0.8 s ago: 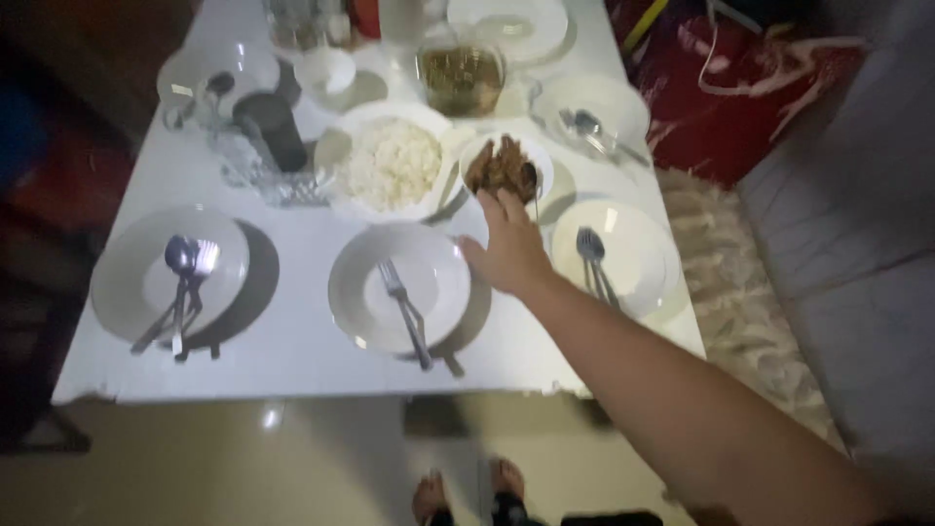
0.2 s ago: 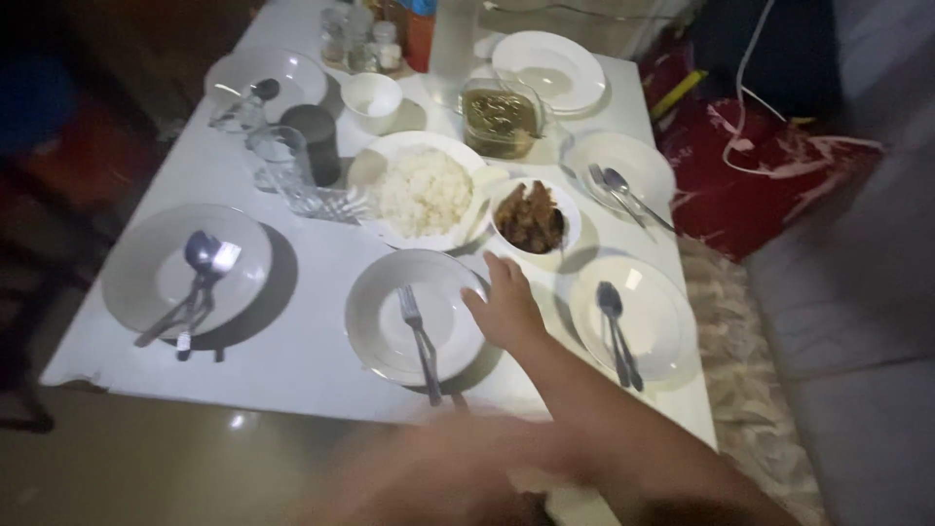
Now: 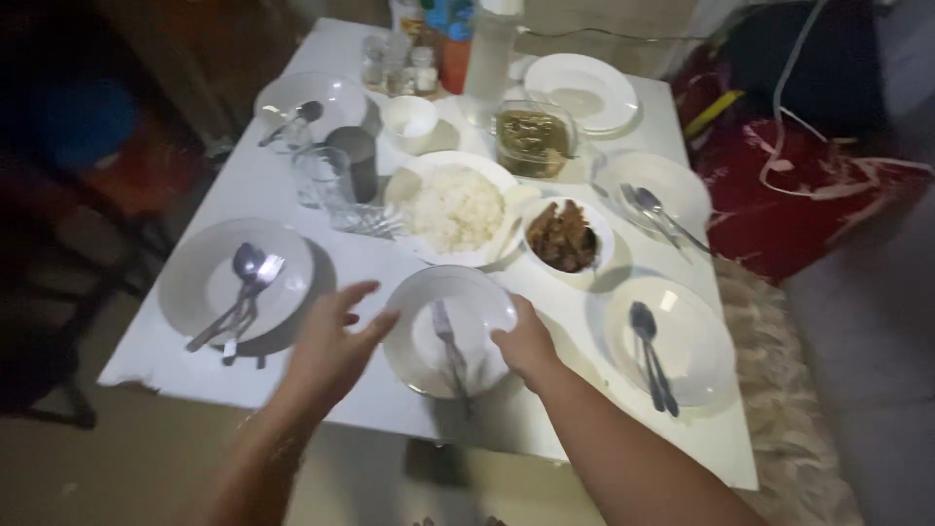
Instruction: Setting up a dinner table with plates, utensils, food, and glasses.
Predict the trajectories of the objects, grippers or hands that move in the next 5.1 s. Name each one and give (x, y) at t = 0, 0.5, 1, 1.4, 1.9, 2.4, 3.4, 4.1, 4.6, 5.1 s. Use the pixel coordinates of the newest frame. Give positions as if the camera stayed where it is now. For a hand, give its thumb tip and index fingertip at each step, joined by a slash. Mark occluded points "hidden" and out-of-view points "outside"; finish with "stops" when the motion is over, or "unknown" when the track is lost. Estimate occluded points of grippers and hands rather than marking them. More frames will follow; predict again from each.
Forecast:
white plate with a fork: (450, 332) (473, 347) (462, 339) (468, 330) stops
white plate with a spoon: (310, 108) (310, 108) (310, 108) (310, 108) (310, 108) (310, 108) (310, 108) (302, 125) stops
clear drinking glass: (324, 183) (324, 183) (324, 183) (324, 183) (324, 183) (324, 183) (324, 184) (315, 193) (319, 213) (319, 213)
left hand: (395, 315)/(383, 286) (429, 361)/(431, 322) (338, 271)/(333, 242) (215, 277)/(199, 251) (182, 300)/(187, 270) (215, 273)/(214, 247) (288, 172)/(300, 147) (269, 155)/(278, 163) (262, 149)/(274, 131) (311, 206)/(313, 180)
right hand: (497, 333)/(512, 295) (523, 364)/(540, 319) (468, 320)/(489, 273) (285, 291)/(322, 257) (282, 295)/(305, 252) (288, 144)/(302, 91) (309, 196)/(312, 155) (294, 207)/(299, 166) (306, 172)/(330, 146) (520, 250)/(536, 237)

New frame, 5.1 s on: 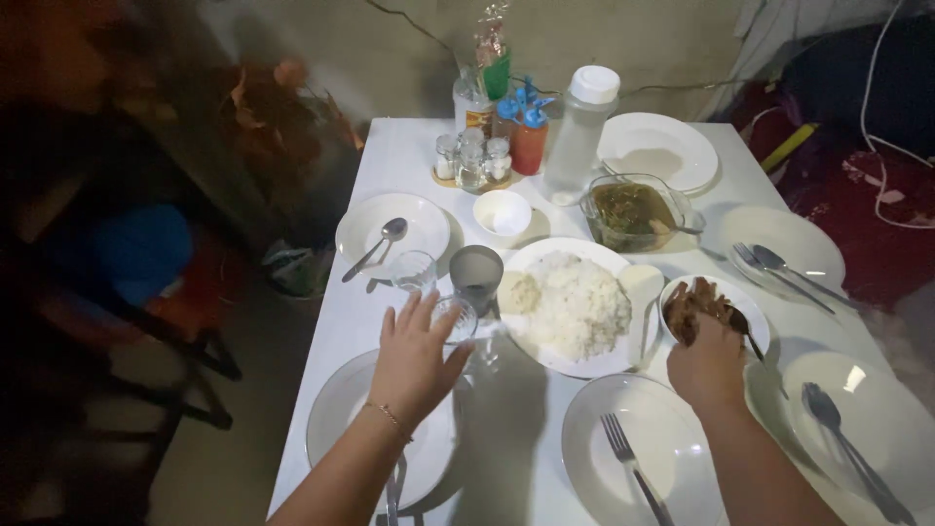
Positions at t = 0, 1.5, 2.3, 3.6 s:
white bowl of meat: (711, 319) (720, 320) (720, 320) (734, 322)
plate of rice with serving paddle: (574, 308) (579, 304) (553, 305) (562, 305)
left hand: (470, 344)/(459, 311) (542, 347)/(519, 343) (517, 354)/(496, 351) (529, 364)/(508, 359)
right hand: (684, 345)/(691, 326) (657, 362)/(650, 360) (843, 278)/(855, 250) (792, 328)/(780, 315)

